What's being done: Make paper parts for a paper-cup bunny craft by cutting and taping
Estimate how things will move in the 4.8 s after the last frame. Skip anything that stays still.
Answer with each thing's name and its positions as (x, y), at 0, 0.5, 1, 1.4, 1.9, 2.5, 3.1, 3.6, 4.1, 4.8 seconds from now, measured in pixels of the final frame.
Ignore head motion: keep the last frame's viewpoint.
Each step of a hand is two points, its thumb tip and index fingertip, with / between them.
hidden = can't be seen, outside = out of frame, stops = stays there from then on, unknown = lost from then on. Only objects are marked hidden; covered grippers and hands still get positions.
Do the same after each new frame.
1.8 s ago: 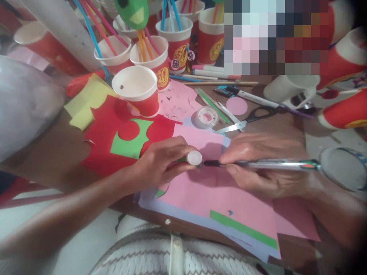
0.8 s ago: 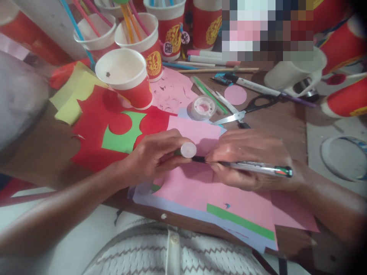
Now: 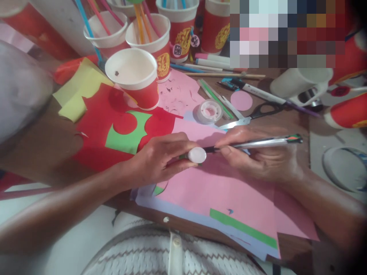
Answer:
silver pen with black grip: (252, 144) (222, 116) (198, 109) (186, 115) (192, 112) (236, 132) (248, 180) (217, 218) (222, 217) (246, 166)
white glue stick: (196, 156) (202, 158) (205, 158) (205, 158) (204, 157) (202, 155) (196, 154) (194, 155) (191, 155) (191, 157)
left hand: (195, 165)/(202, 153) (195, 163)/(198, 155) (195, 164)/(197, 155) (194, 164)/(196, 155) (193, 164)/(197, 155) (193, 161)/(199, 153) (195, 160)/(197, 155) (194, 160)/(198, 156) (193, 156)/(198, 157) (190, 158)/(199, 154)
right hand: (223, 147)/(220, 155) (205, 127)/(205, 136) (187, 124)/(189, 134) (181, 130)/(182, 140) (185, 125)/(189, 135) (212, 138)/(209, 146) (220, 171)/(218, 178) (201, 194)/(197, 186) (210, 195)/(204, 192) (229, 164)/(221, 168)

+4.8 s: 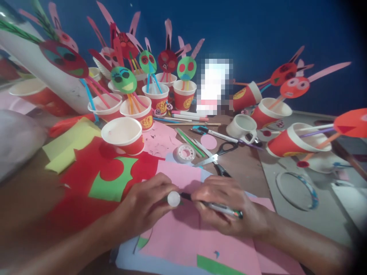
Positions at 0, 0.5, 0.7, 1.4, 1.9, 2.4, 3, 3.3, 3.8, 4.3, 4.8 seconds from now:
silver pen with black grip: (212, 205) (157, 162) (143, 162) (115, 163) (191, 167) (201, 167) (208, 162) (217, 167) (218, 134) (204, 137) (204, 137)
white glue stick: (174, 199) (180, 201) (184, 201) (181, 202) (149, 179) (151, 171) (165, 128) (167, 131) stops
small green paper scrap: hidden hidden (158, 185) (159, 185) (167, 195) (167, 195) (167, 195) (167, 195) (167, 195) (167, 195) (174, 176)
left hand: (172, 201)/(179, 195) (174, 205)/(177, 199) (174, 205)/(178, 197) (173, 204)/(177, 199) (150, 186)/(157, 178) (150, 174)/(158, 163) (165, 133)/(166, 125) (156, 147)/(156, 128) (146, 192)/(147, 191) (160, 161)/(163, 170) (156, 162)/(160, 155)
right hand: (200, 204)/(195, 209) (183, 169)/(184, 179) (172, 169)/(176, 179) (158, 173)/(161, 181) (197, 174)/(187, 168) (196, 187)/(182, 181) (198, 183)/(184, 175) (193, 195)/(189, 171) (217, 154)/(213, 154) (184, 187)/(181, 190) (184, 166)/(183, 172)

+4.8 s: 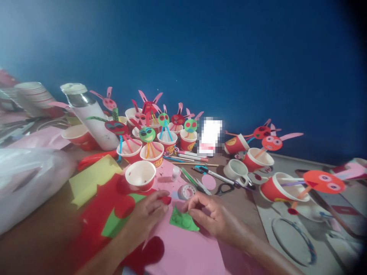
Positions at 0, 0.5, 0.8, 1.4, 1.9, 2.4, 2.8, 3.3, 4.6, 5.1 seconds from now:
silver pen with black grip: (203, 188) hidden hidden hidden hidden hidden (206, 175) (218, 178) stops
small green paper scrap: (183, 220) (190, 195) (188, 217) (172, 229) (170, 195) (167, 193) (169, 193) (169, 196) (183, 253) (183, 243)
black-handled scissors: (218, 192) (218, 192) (218, 192) (218, 192) (218, 192) (218, 192) (218, 192) (219, 207) (192, 206) (172, 206)
left hand: (168, 204)/(170, 195) (165, 211)/(170, 207) (168, 217)/(171, 225) (166, 222)/(162, 226) (164, 195)/(160, 197) (163, 193)/(159, 193) (163, 197)/(159, 199) (163, 199)/(158, 201) (189, 251)/(189, 253) (187, 239)/(181, 240)
right hand: (191, 211)/(190, 216) (202, 200)/(204, 206) (200, 215)/(202, 219) (207, 201)/(204, 205) (225, 194)/(220, 197) (220, 200)/(222, 205) (211, 182)/(210, 185) (225, 193)/(220, 196) (211, 206)/(204, 197) (189, 207)/(181, 199)

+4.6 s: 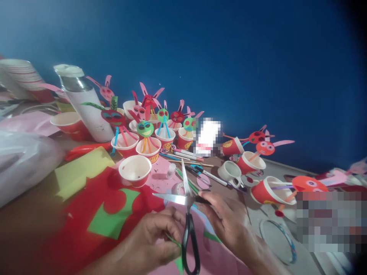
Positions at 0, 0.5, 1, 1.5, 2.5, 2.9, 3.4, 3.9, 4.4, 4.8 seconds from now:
small green paper scrap: (177, 251) (178, 239) (165, 193) (167, 181) (167, 182) (166, 182) (167, 181) (165, 182) (165, 182) (167, 184)
black-handled scissors: (189, 203) (168, 202) (176, 199) (172, 208) (167, 204) stops
left hand: (184, 248)/(182, 251) (182, 237)/(175, 237) (159, 194)/(156, 199) (162, 183)/(160, 189) (163, 185)/(164, 189) (163, 184)/(163, 189) (161, 185)/(159, 189) stops
right hand: (206, 205)/(200, 195) (184, 204)/(176, 196) (198, 234)/(176, 196) (182, 249)/(173, 217) (176, 240)/(170, 219) stops

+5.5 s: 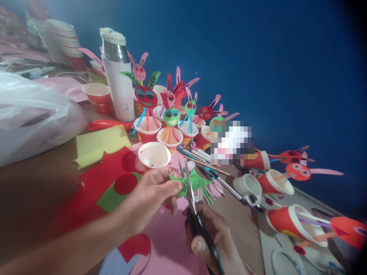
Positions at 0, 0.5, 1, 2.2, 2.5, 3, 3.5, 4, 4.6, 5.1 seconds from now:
small green paper scrap: (190, 183) (194, 181) (190, 181) (186, 185) (185, 185) (184, 186) (182, 189) (180, 188) (184, 185) (181, 182)
black-handled scissors: (193, 205) (197, 203) (191, 207) (190, 209) (190, 209) (190, 210) (189, 211) (189, 212) (194, 208) (192, 209)
left hand: (184, 182)/(181, 189) (185, 179)/(182, 188) (187, 189)/(184, 196) (185, 192)/(184, 194) (181, 193)/(181, 194) (178, 195)/(176, 197) (180, 197)/(176, 201) (175, 198)/(171, 203) (185, 189)/(182, 196) (183, 191)/(181, 198)
right hand: (194, 243)/(184, 218) (195, 239)/(187, 216) (187, 244)/(183, 219) (186, 248)/(185, 223) (187, 246)/(184, 223) (188, 248)/(183, 224) (188, 247)/(182, 223) (189, 252)/(182, 226) (192, 246)/(186, 221) (187, 250)/(185, 223)

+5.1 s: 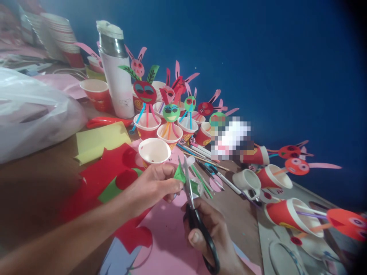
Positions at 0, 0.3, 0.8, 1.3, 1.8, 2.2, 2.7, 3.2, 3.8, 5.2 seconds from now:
right hand: (187, 240)/(185, 216) (188, 239)/(187, 216) (187, 240)/(185, 219) (187, 242)/(184, 219) (190, 242)/(184, 221) (190, 236)/(183, 217) (190, 232)/(184, 215) stops

